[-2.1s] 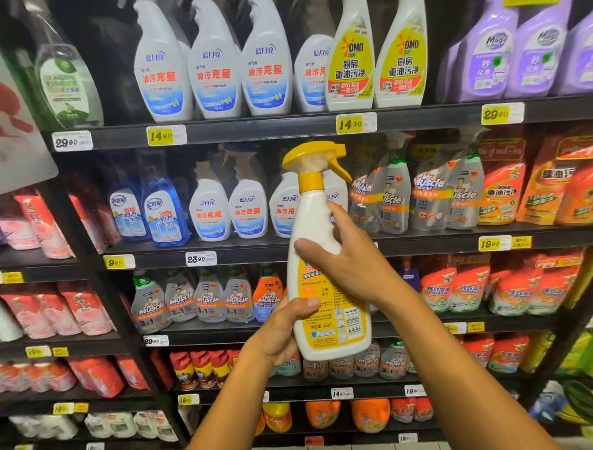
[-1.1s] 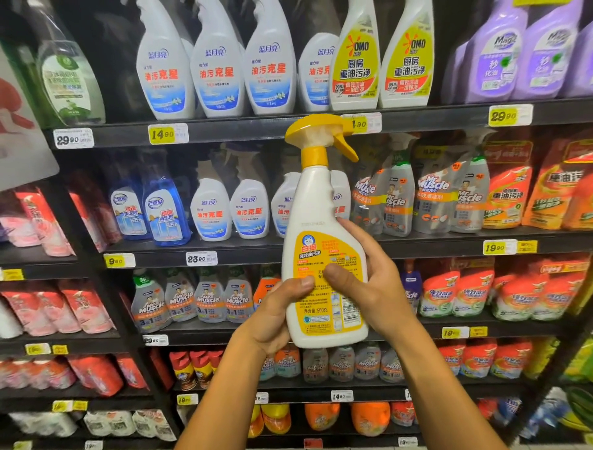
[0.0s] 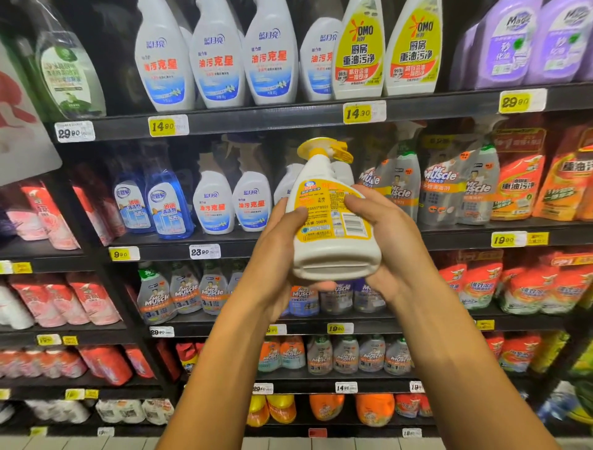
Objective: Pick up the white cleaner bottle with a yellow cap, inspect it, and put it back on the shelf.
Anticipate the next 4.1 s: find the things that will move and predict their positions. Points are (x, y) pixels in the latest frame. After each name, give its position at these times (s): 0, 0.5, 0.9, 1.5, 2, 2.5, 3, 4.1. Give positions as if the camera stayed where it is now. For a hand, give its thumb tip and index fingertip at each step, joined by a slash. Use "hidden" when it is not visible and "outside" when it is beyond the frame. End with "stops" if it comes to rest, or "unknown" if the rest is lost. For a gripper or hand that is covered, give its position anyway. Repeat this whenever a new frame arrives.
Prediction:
white spray bottle with yellow cap: (329, 215) (328, 207) (321, 199) (329, 222) (327, 236) (320, 234) (310, 231) (283, 123)
left hand: (306, 207)/(317, 196) (311, 216)/(306, 197) (304, 237)/(306, 215) (302, 251)/(331, 248) (296, 252)/(324, 247) (291, 250)/(318, 247) (283, 245)/(313, 245) (257, 145)/(276, 143)
right hand: (340, 199)/(338, 185) (339, 199)/(347, 179) (348, 198)/(337, 177) (333, 183)/(333, 169) (331, 195)/(329, 179) (336, 195)/(329, 175) (325, 195)/(320, 171) (303, 92)/(303, 79)

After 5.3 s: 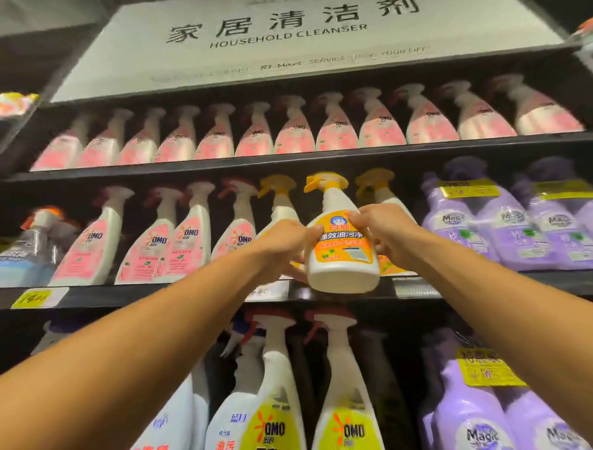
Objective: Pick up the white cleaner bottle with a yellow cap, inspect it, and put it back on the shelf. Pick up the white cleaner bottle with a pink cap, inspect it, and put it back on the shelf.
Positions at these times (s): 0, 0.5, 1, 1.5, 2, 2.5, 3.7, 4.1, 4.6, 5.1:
white OMO spray bottle with pink cap: (189, 238) (189, 238) (189, 238) (189, 238) (189, 238) (189, 238) (190, 237) (187, 235) (165, 234) (97, 278)
left hand: (321, 226)/(321, 237) (329, 236)/(322, 222) (328, 254)/(321, 232) (325, 254)/(318, 231) (307, 249)/(298, 227) (244, 258)/(248, 252) (114, 263)/(129, 255) (115, 267)/(129, 259) (105, 271)/(121, 257) (48, 305)/(89, 301)
right hand: (345, 213)/(345, 217) (339, 205)/(343, 203) (338, 218)/(345, 211) (340, 239)/(350, 219) (344, 237)/(351, 217) (337, 246)/(335, 221) (179, 247)/(202, 240) (173, 246)/(195, 235) (153, 233)/(166, 233) (91, 280)/(117, 274)

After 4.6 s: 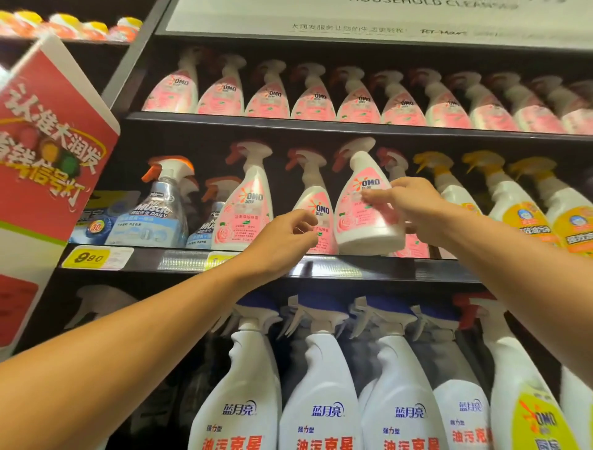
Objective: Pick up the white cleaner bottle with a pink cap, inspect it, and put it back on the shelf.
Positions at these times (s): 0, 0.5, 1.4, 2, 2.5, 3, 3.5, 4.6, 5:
white OMO spray bottle with pink cap: (367, 201) (375, 243) hidden hidden hidden hidden hidden hidden hidden
left hand: (314, 237)/(320, 223) (358, 270)/(354, 270) unknown
right hand: (359, 198)/(369, 201) (364, 244)/(368, 241) unknown

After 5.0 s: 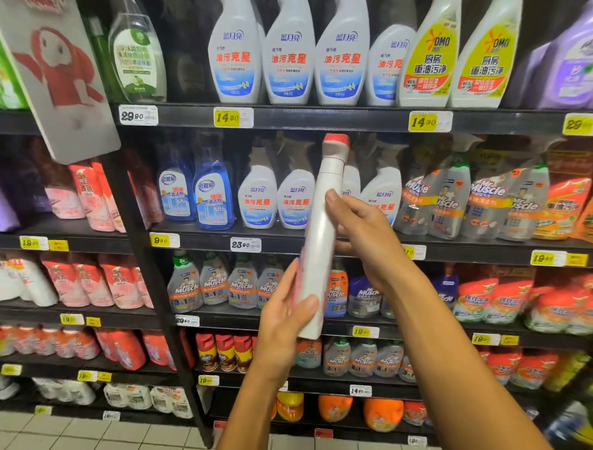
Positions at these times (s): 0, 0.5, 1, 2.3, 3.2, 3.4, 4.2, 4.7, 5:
white OMO spray bottle with pink cap: (320, 243) (340, 240) (341, 234) (339, 241) (315, 258) (312, 261) (334, 264) (331, 259) (329, 247)
left hand: (323, 298)/(306, 258) (303, 286)/(310, 270) (324, 292)/(321, 267) (316, 289)/(320, 273) (300, 266)/(309, 252) (303, 264)/(306, 251) (319, 309)/(320, 274) (318, 297)/(320, 271) (316, 294)/(317, 263)
right hand: (326, 196)/(314, 207) (359, 182)/(336, 188) (357, 188)/(342, 206) (344, 196)/(341, 192) (314, 277)/(313, 237) (314, 279)/(313, 241) (350, 222)/(344, 207) (342, 221)/(336, 199) (340, 209)/(333, 182)

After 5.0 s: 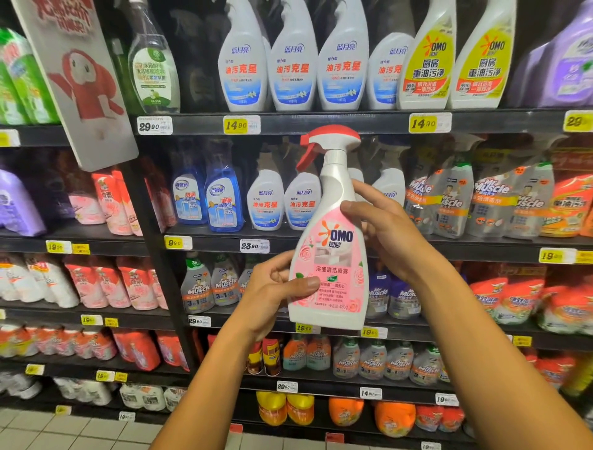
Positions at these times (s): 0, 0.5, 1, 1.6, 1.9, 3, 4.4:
white OMO spray bottle with pink cap: (331, 241) (335, 262) (348, 279) (340, 288) (335, 288) (354, 287) (349, 264)
left hand: (319, 285)/(320, 257) (322, 302)/(332, 281) (336, 307)/(346, 293) (312, 312)/(377, 317) (299, 316)/(370, 316) (344, 303)/(360, 303) (342, 252)/(371, 272)
right hand: (341, 206)/(334, 181) (355, 218)/(336, 215) (359, 249)/(358, 228) (355, 256)/(353, 231) (350, 259)/(352, 232) (362, 256)/(361, 247) (353, 226)/(346, 233)

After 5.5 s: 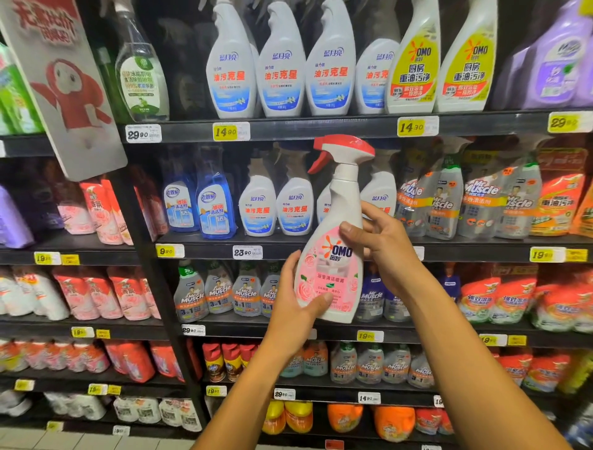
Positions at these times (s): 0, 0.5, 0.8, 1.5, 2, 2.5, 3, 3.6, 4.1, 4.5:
white OMO spray bottle with pink cap: (335, 243) (331, 247) (326, 239) (290, 228) (240, 233) (227, 211) (290, 62) outside outside outside
left hand: (331, 298)/(309, 258) (319, 309)/(312, 282) (320, 297)/(309, 268) (295, 289)/(273, 263) (248, 295)/(228, 267) (223, 273)/(223, 249) (279, 113)/(279, 96) outside outside outside
right hand: (339, 228)/(339, 203) (340, 236)/(333, 208) (330, 215)/(327, 187) (292, 194)/(285, 181) (247, 212)/(243, 182) (236, 206)/(233, 190) (308, 52)/(299, 43) outside outside outside

